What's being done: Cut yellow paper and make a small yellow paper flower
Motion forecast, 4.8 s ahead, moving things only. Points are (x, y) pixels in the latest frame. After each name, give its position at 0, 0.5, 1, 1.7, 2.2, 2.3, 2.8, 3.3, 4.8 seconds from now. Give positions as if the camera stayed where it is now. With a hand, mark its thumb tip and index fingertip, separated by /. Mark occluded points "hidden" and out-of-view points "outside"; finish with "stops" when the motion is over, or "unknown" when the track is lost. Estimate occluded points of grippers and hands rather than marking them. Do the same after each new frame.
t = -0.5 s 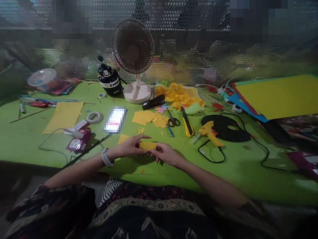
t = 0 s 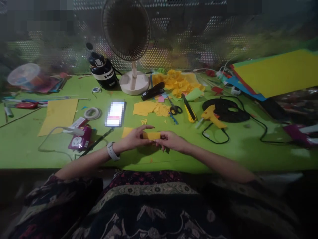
small yellow paper strip: (152, 136) (152, 137) (155, 126) (152, 131) (153, 131) (154, 132) stops
left hand: (153, 143)/(154, 129) (149, 142)/(150, 130) (142, 123)/(142, 123) (153, 128)/(150, 131) (155, 136)/(153, 136) (156, 135)/(155, 137) (155, 135)/(156, 137) (156, 135)/(156, 137) (157, 138)/(154, 142)
right hand: (152, 143)/(155, 142) (156, 144)/(159, 144) (155, 134)/(159, 136) (157, 135)/(151, 134) (156, 135)/(155, 136) (156, 134)/(155, 135) (156, 132)/(157, 133) (155, 132)/(157, 133) (155, 132)/(159, 134)

